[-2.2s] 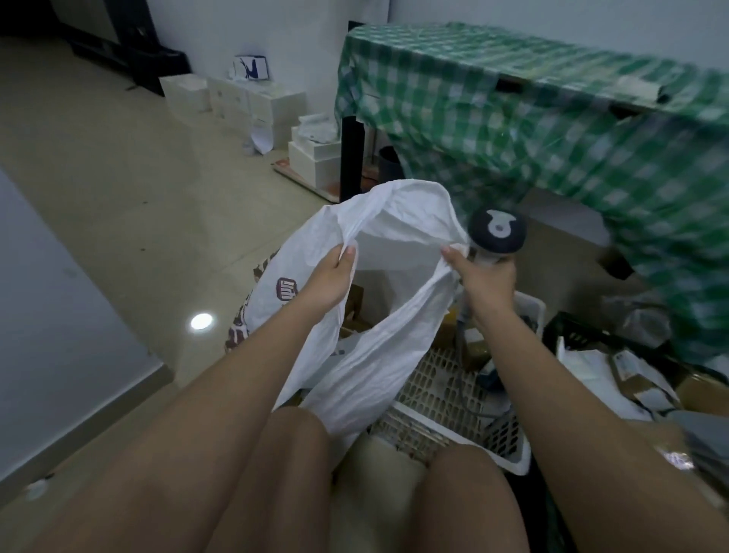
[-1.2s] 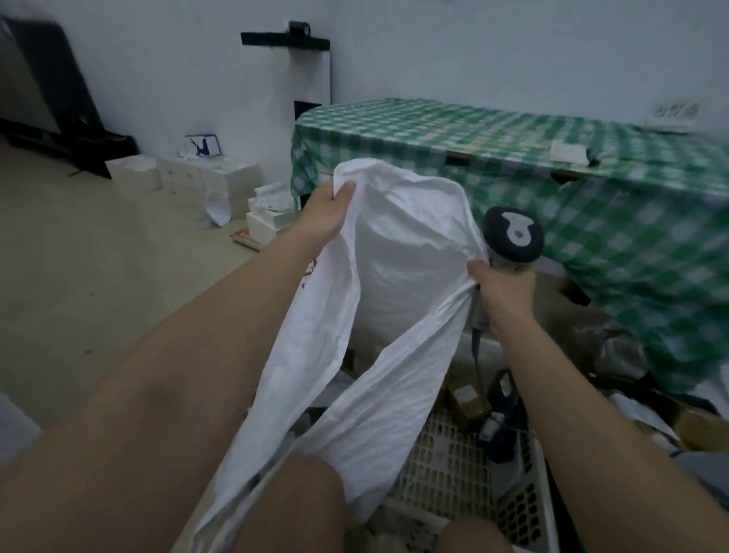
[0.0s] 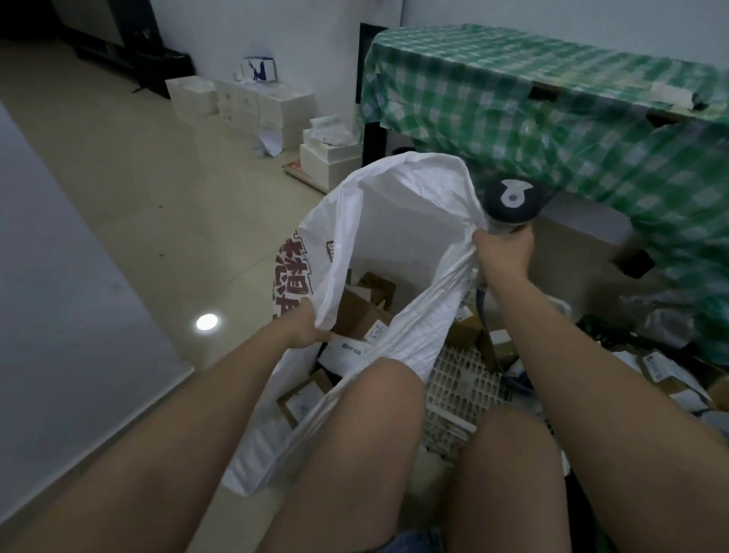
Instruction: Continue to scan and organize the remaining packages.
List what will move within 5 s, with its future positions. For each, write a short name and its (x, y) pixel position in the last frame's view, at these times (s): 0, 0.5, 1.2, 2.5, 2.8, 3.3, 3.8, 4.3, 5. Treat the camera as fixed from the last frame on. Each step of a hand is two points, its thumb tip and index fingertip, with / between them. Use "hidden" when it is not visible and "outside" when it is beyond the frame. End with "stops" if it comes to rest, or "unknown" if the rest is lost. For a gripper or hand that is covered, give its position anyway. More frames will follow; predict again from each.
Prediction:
white woven sack with red print: (353, 291) (363, 289) (368, 268) (392, 248) (395, 239) (408, 274) (383, 283) stops
handheld barcode scanner: (511, 209) (509, 213) (500, 196) (546, 197) (571, 209) (605, 328) (570, 343) (617, 340) (631, 342)
dark blue soft package: (518, 380) (518, 380) (518, 380) (518, 380) (518, 380) (518, 380) (518, 380) (533, 362) (525, 353)
left hand: (334, 337)/(307, 301) (390, 325)/(388, 318) (341, 216)/(345, 224) (397, 176)/(397, 147) (505, 263)/(497, 235) (493, 293)/(534, 269) (451, 348)/(451, 334) (542, 352)/(533, 354) (542, 336)/(536, 344)
right hand: (475, 232)/(502, 215) (475, 231)/(502, 219) (467, 207)/(500, 199) (512, 209)/(541, 204) (533, 209)/(552, 217) (595, 344)/(607, 354) (557, 353)/(564, 355) (599, 343)/(605, 349) (611, 345)/(619, 350)

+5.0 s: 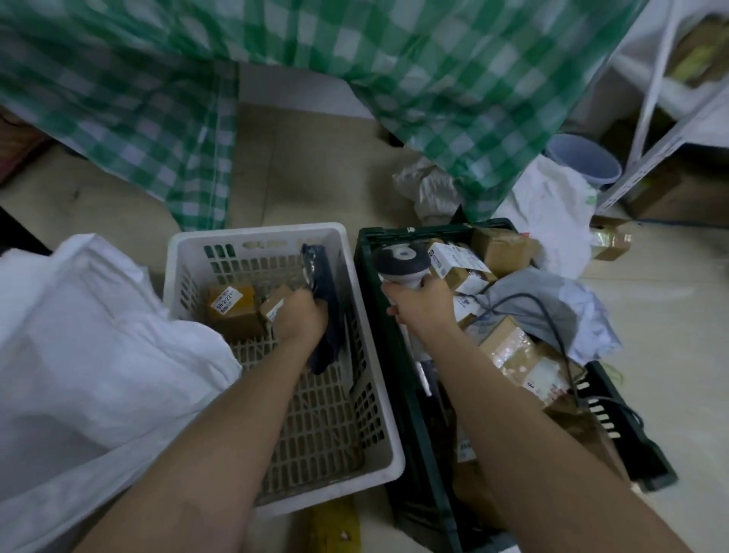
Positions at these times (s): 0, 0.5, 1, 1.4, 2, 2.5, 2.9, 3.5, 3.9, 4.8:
handheld barcode scanner: (403, 269) (439, 263) (511, 304) (538, 318) (503, 296) (500, 290) (449, 353) (448, 363) (439, 309) (387, 290)
dark blue soft package: (322, 306) (373, 251) (373, 305) (386, 324) (368, 378) (308, 351) (284, 306) (290, 310) (269, 348) (194, 349)
left hand: (315, 300)/(311, 315) (363, 240)/(378, 271) (339, 295)/(370, 286) (318, 345)/(331, 362) (332, 321)/(329, 296) (242, 295)/(246, 280) (208, 263)/(194, 242) (213, 270)/(206, 247) (155, 293)/(154, 269) outside
right hand: (385, 283)/(395, 287) (380, 288)/(411, 263) (431, 352)/(448, 331) (453, 361)/(462, 334) (449, 347)/(453, 314) (438, 314)/(458, 292) (424, 389)/(441, 408) (427, 403)/(448, 426) (389, 371)/(407, 319) (275, 371)/(318, 297)

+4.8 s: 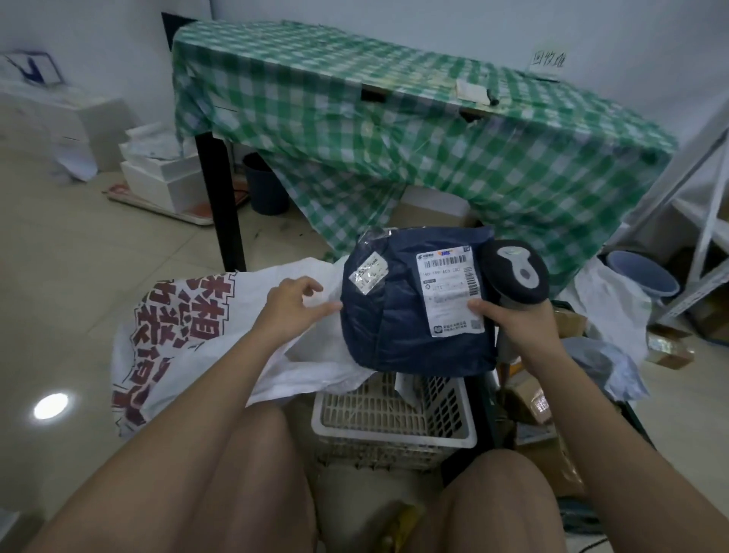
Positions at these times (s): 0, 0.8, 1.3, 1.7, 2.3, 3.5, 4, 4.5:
white woven sack with red print: (222, 336) (227, 350) (249, 354) (238, 359) (259, 296) (215, 349) stops
handheld barcode scanner: (515, 279) (304, 246) (394, 284) (376, 326) (390, 181) (451, 310) (460, 328) (480, 322)
dark blue soft package: (418, 302) (260, 266) (281, 298) (281, 298) hidden hidden hidden hidden
flat white mailer envelope: (409, 390) (409, 390) (409, 390) (409, 390) (409, 390) (409, 390) (412, 378) (430, 336)
left hand: (338, 298)/(322, 293) (193, 154)/(201, 166) (227, 180)/(233, 205) (236, 194)/(247, 210) (210, 138)/(222, 154) (392, 326)/(393, 312) (404, 376)/(395, 374) (407, 322)/(412, 320)
right hand: (471, 301)/(487, 282) (290, 264)/(305, 243) (375, 304)/(383, 303) (363, 347)/(369, 333) (366, 198)/(379, 181) (432, 319)/(435, 325) (445, 335)/(447, 334) (463, 334)/(469, 327)

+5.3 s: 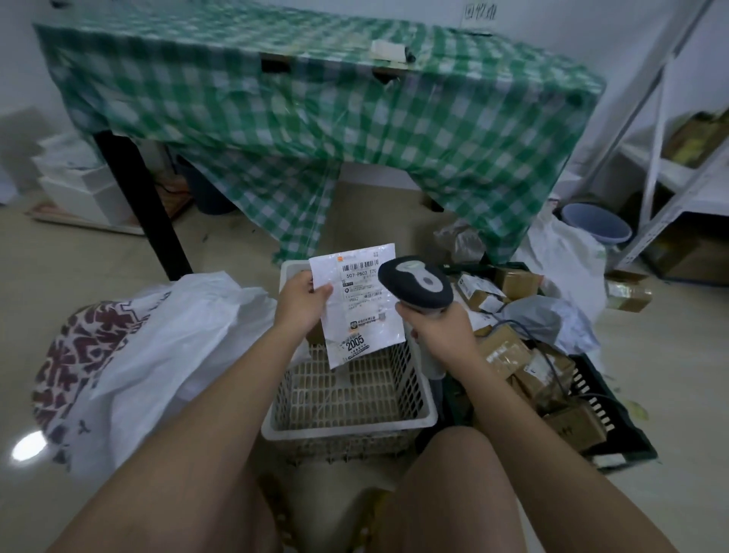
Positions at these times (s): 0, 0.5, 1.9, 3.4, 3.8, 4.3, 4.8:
white woven sack with red print: (154, 359) (154, 359) (154, 359) (180, 393) (178, 374) (198, 376) (201, 370)
handheld barcode scanner: (417, 291) (406, 302) (386, 275) (213, 263) (219, 257) (282, 267) (293, 265)
flat white mailer envelope: (358, 304) (359, 305) (311, 306) (162, 309) hidden hidden hidden
left hand: (328, 284)/(331, 276) (332, 287)/(334, 280) (266, 285)/(270, 275) (109, 270)/(115, 271) (201, 325)/(183, 288) (180, 314)/(177, 307) (169, 327)/(168, 312)
right hand: (400, 306)/(409, 316) (396, 323)/(404, 331) (361, 292)/(373, 280) (197, 285)/(204, 279) (202, 281)/(206, 283) (269, 284)/(274, 278) (277, 288)/(280, 280)

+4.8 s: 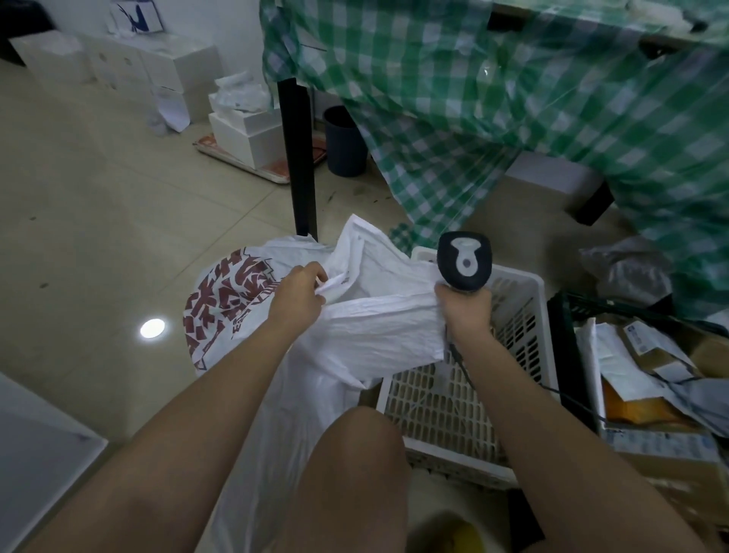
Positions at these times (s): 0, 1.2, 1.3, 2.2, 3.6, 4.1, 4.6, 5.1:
white woven sack with red print: (319, 336) (327, 317) (322, 315) (332, 318) (291, 318) stops
handheld barcode scanner: (464, 268) (566, 183) (572, 186) (579, 268) (495, 316) (527, 314) (719, 359) outside
cardboard box with yellow tape: hidden (441, 352) (441, 352) hidden (434, 312) (455, 295) (626, 340) (634, 377)
left hand: (320, 297)/(321, 281) (329, 258)/(315, 243) (312, 222)/(304, 230) (446, 221)/(442, 190) (435, 318)/(442, 284) (460, 315)/(457, 271) (563, 351)/(625, 303) (630, 328)/(572, 286)
right hand: (437, 289)/(443, 281) (504, 206)/(525, 197) (512, 208)/(534, 198) (536, 266)/(540, 262) (481, 326)/(480, 330) (503, 318)/(504, 322) (681, 323)/(664, 323) (692, 341)/(657, 332)

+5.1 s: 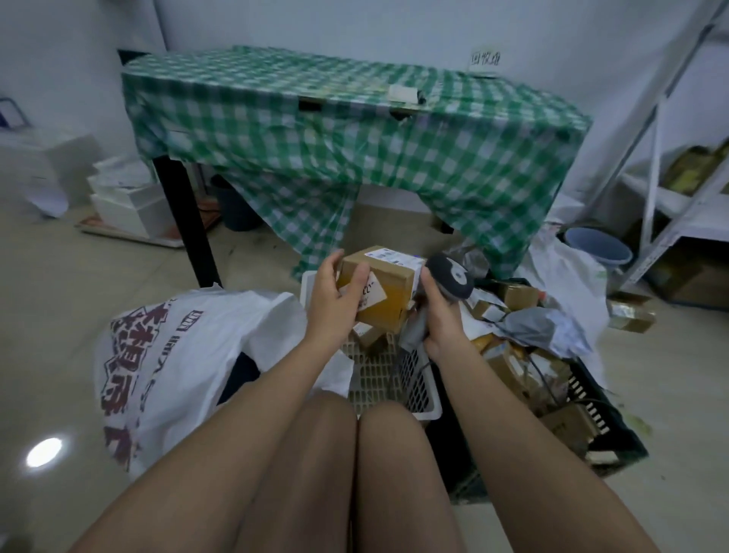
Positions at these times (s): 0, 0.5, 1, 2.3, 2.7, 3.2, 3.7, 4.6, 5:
white woven sack with red print: (205, 365) (205, 365) (205, 365) (205, 365) (205, 365) (205, 365) (221, 398) (230, 384) (235, 385)
handheld barcode scanner: (448, 284) (450, 280) (437, 304) (463, 325) (449, 277) (387, 279) (368, 288) (297, 264) (317, 295)
cardboard box with yellow tape: (379, 288) (382, 289) (378, 286) (380, 298) (360, 296) (323, 313) (305, 326) (233, 300) (223, 310)
left hand: (367, 262)/(351, 252) (359, 276)/(367, 280) (363, 286)/(333, 271) (358, 304)/(334, 279) (324, 303)/(312, 276) (282, 322)/(288, 299) (238, 325)/(233, 333) (245, 328)/(203, 285) (230, 338)/(189, 283)
right hand: (418, 267)/(418, 272) (417, 276)/(427, 274) (426, 322)/(433, 307) (452, 343)/(460, 350) (426, 291)/(434, 290) (359, 294)/(358, 287) (337, 304)/(347, 293) (277, 281)/(293, 270) (304, 318)/(321, 307)

